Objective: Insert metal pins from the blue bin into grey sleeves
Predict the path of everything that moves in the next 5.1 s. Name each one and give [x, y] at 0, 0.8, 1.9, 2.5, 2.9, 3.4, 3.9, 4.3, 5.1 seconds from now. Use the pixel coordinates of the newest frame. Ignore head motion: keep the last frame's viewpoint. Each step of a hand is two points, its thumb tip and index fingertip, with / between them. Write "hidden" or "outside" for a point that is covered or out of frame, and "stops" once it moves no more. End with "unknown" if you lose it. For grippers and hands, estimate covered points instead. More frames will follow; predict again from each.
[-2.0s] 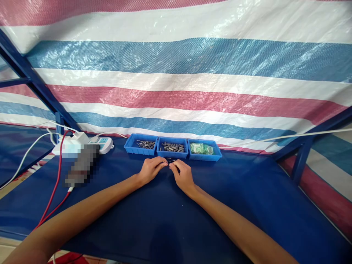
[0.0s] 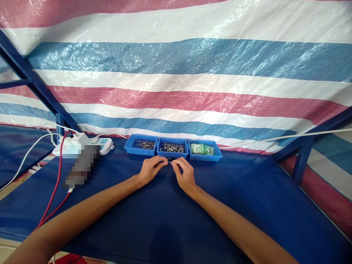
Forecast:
left hand: [166, 163]/[167, 161] [167, 164]/[168, 161] [167, 164]/[167, 161] [164, 163]/[168, 161] [156, 150]/[162, 146] [147, 136]/[151, 131] [166, 160]/[168, 158] [168, 164]/[170, 163] [167, 165]/[166, 166]
right hand: [175, 164]/[171, 165] [175, 163]/[171, 166] [175, 163]/[171, 163] [171, 165]/[169, 171] [175, 166]/[171, 160] [175, 166]/[171, 165] [177, 161]/[173, 163] [177, 161]/[174, 158] [173, 164]/[169, 168]

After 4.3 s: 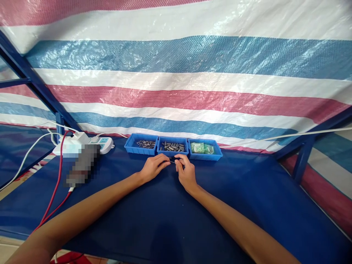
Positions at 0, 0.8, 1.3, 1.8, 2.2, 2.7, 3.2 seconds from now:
small grey sleeve: [175, 162] [171, 163] [170, 163] [171, 163] [172, 163] [168, 166] [172, 164]
right hand: [177, 160]/[174, 157] [173, 163]/[169, 166] [171, 164]/[171, 173] [172, 163]/[171, 170] [173, 164]/[168, 158] [169, 168]/[167, 172] [176, 164]/[173, 169]

